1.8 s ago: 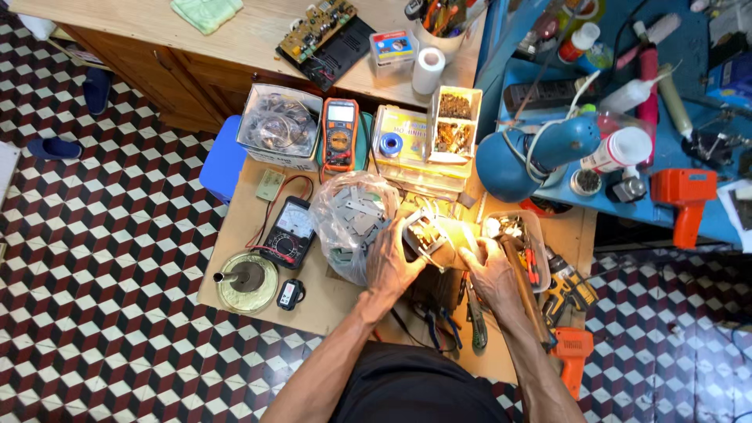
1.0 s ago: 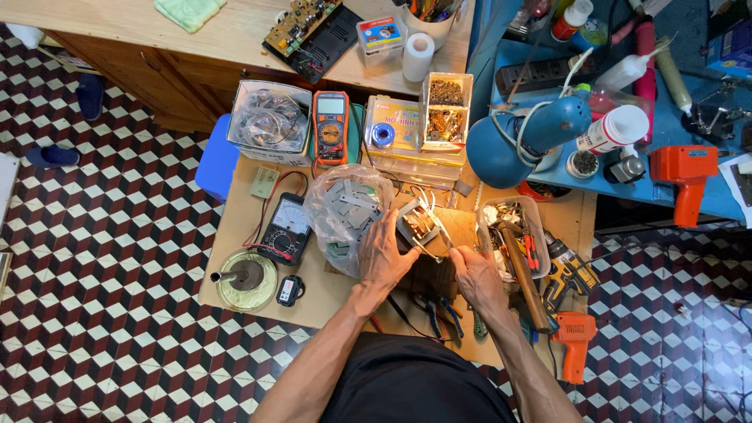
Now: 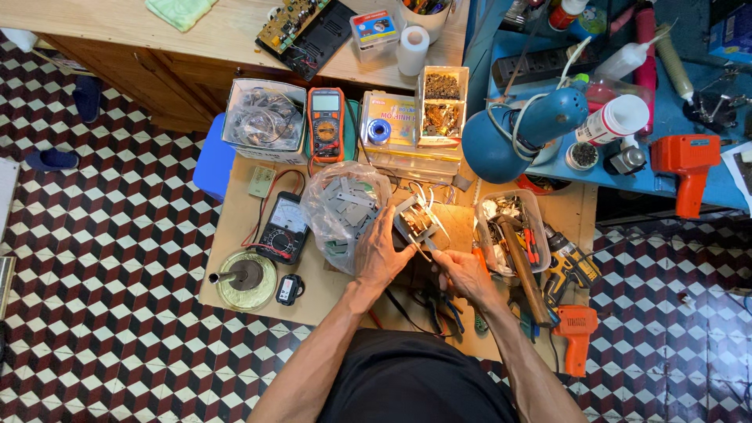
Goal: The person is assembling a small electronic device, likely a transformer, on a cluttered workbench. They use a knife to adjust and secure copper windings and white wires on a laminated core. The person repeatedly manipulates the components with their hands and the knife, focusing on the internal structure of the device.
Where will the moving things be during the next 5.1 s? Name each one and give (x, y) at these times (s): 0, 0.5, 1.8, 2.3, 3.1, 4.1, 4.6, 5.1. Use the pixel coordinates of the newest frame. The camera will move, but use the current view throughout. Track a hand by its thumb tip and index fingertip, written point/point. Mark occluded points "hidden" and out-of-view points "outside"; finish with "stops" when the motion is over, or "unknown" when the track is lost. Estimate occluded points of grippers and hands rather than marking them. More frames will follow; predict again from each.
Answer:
knife with orange handle: (437, 255) (427, 256) (468, 272) (452, 235) (435, 227) (436, 216) stops
left hand: (415, 247)/(388, 203) (416, 247)/(388, 203) (399, 247)/(394, 200) (398, 254)/(390, 198) (399, 251)/(394, 199) (394, 251)/(394, 199) stops
right hand: (437, 251)/(436, 273) (432, 254)/(432, 276) (469, 269)/(468, 287) (452, 232)/(448, 244) (432, 222)/(422, 232) (432, 212)/(433, 228) stops

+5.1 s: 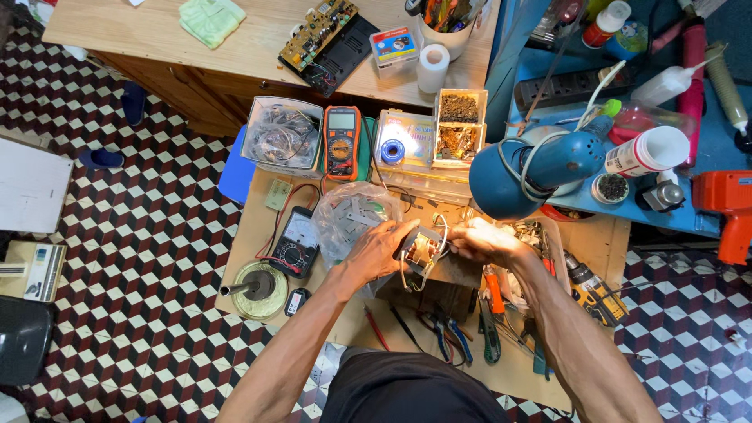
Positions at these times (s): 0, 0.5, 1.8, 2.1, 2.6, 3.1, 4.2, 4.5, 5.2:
knife with orange handle: (454, 239) (458, 247) (451, 273) (449, 269) (442, 260) (442, 256) (456, 266) (456, 269) (449, 263)
left hand: (406, 273)/(416, 218) (409, 275)/(417, 226) (412, 272)/(419, 223) (414, 269)/(420, 221) (421, 266)/(417, 216) (422, 265)/(414, 214) (355, 255)/(329, 215) (352, 251)/(327, 212) (398, 281)/(399, 224)
right hand: (448, 234)/(454, 252) (457, 245)/(461, 261) (453, 274)/(444, 271) (452, 269)/(440, 269) (449, 260)/(438, 258) (450, 258)/(437, 255) (448, 271)/(447, 280) (443, 268)/(440, 272) (432, 263)/(434, 273)

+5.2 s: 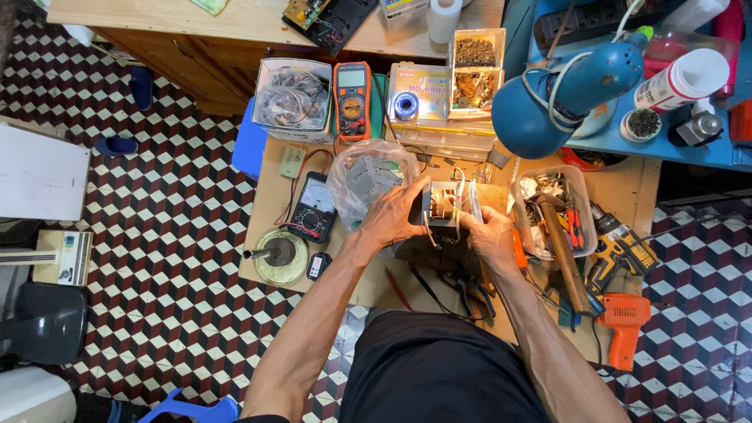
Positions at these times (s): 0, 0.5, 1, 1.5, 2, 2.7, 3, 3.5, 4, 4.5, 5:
knife with orange handle: (477, 211) (494, 213) (522, 234) (409, 191) (523, 234) (518, 241) (515, 246) (516, 259) (509, 272) (484, 251) (490, 261)
clear plastic bag of metal laminations: (371, 186) (371, 186) (371, 186) (371, 186) (383, 202) (382, 200) (382, 202) (379, 202) (383, 197) (375, 183) (375, 183)
grey E-shaped steel lamination: hidden (470, 205) (478, 217) (367, 198) (370, 193) (370, 193) (370, 193) (370, 193) hidden hidden hidden
left hand: (425, 233)/(424, 175) (428, 231)/(425, 180) (417, 236)/(395, 187) (362, 236)/(349, 215) (347, 190)/(338, 179) (344, 183)/(344, 170) (339, 182)/(349, 183) (337, 184)/(343, 167) (359, 169)/(363, 150) (433, 234)/(427, 183) (426, 236)/(426, 191)
right hand: (460, 213)/(462, 223) (478, 215)/(478, 221) (500, 228)/(501, 234) (400, 194)/(407, 193) (505, 234)/(504, 240) (501, 241)/(499, 252) (500, 244)/(497, 255) (499, 254)/(497, 264) (496, 265)/(489, 278) (485, 239)/(473, 237) (492, 262)/(481, 256)

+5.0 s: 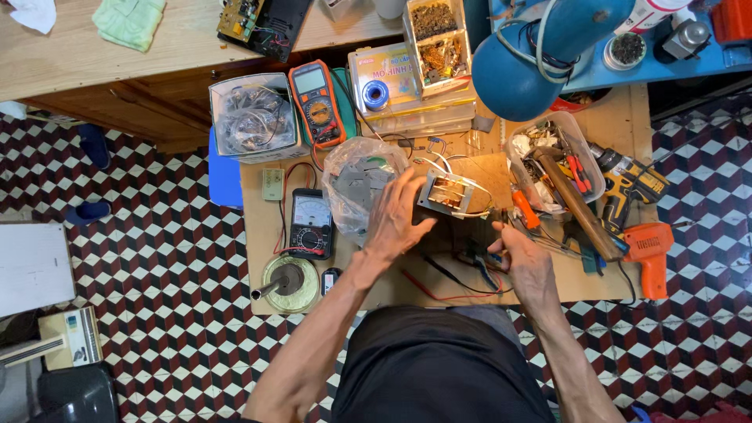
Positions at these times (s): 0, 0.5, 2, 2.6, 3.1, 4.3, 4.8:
small transformer with copper windings and white wires: (445, 194) (457, 183) (463, 179) (464, 179) (464, 181) (459, 188) (454, 196)
knife with orange handle: (505, 229) (489, 213) (495, 178) (484, 185) (485, 201) (488, 236) (496, 241)
left hand: (433, 222)/(420, 178) (432, 209)/(429, 171) (428, 209)/(431, 171) (428, 207)/(430, 170) (428, 207)/(431, 171) (431, 212)/(431, 173) (432, 221)/(431, 183)
right hand: (509, 230)/(494, 226) (496, 207)/(485, 216) (495, 178)/(497, 193) (487, 187)/(478, 196) (481, 189)/(466, 191) (483, 219)/(477, 236) (492, 222)/(482, 237)

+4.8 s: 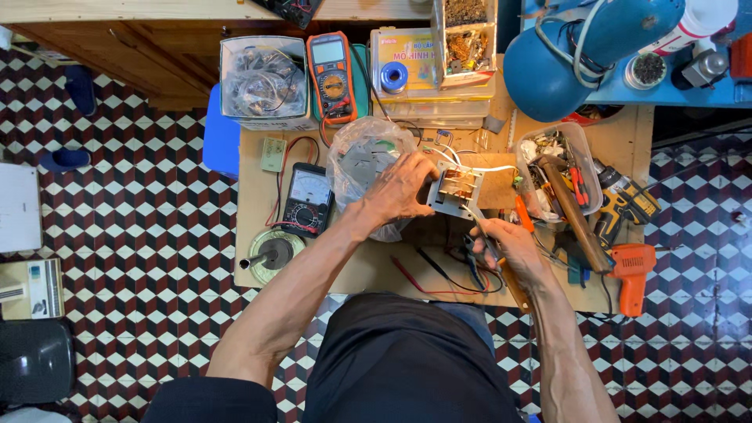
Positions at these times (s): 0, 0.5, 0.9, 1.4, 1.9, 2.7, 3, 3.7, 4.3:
small transformer with copper windings and white wires: (456, 188) (459, 182) (459, 182) (457, 186) (445, 174) (457, 173) (457, 170) (457, 171) (449, 173)
knife with orange handle: (488, 241) (504, 275) (475, 279) (463, 248) (498, 229) (492, 187) (485, 181) (478, 176) (481, 175)
grey E-shaped steel lamination: (448, 202) (426, 229) (363, 176) hidden hidden hidden hidden hidden hidden
left hand: (428, 211)/(433, 173) (401, 239)/(402, 203) (366, 195)/(342, 170) (428, 207)/(445, 158) (452, 202)/(416, 177) (442, 201)/(446, 132) (449, 197)/(444, 145) (452, 199)/(441, 146) (435, 202)/(429, 153)
right hand: (487, 221)/(474, 234) (520, 238)/(491, 246) (478, 272)/(461, 271) (470, 257)/(462, 252) (488, 237)/(480, 236) (472, 193)/(467, 193) (469, 183)/(464, 190) stops

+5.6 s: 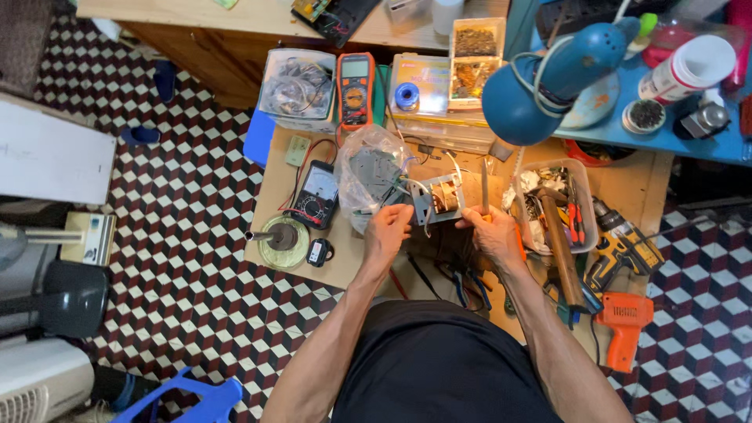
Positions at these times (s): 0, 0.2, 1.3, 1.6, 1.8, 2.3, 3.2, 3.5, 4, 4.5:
knife with orange handle: (485, 204) (486, 207) (490, 207) (491, 207) (492, 208) (491, 209) (462, 230) (469, 230) (457, 254) (461, 255)
narrow grey steel lamination strip: (418, 207) (421, 205) (380, 190) hidden hidden hidden hidden hidden hidden hidden
narrow grey steel lamination strip: hidden hidden (415, 210) (415, 211) (403, 208) (391, 182) hidden hidden hidden hidden
narrow grey steel lamination strip: hidden hidden hidden hidden hidden hidden (425, 212) (371, 176) hidden hidden
left hand: (410, 212)/(409, 210) (422, 211)/(422, 210) (381, 199)/(377, 196) (413, 206)/(406, 209) (400, 204)/(400, 208) (390, 193)/(390, 171) (434, 228)/(440, 234) (375, 177)/(376, 187) (423, 234)/(412, 172) (439, 231)/(435, 173)
right hand: (467, 211)/(467, 218) (468, 213)/(466, 216) (470, 211)/(469, 214) (470, 212)/(470, 216) (470, 213)/(471, 216) (471, 212)/(470, 216) (446, 241)/(440, 248) (467, 225)/(451, 230) (462, 267)/(462, 260) (461, 262)/(460, 257)

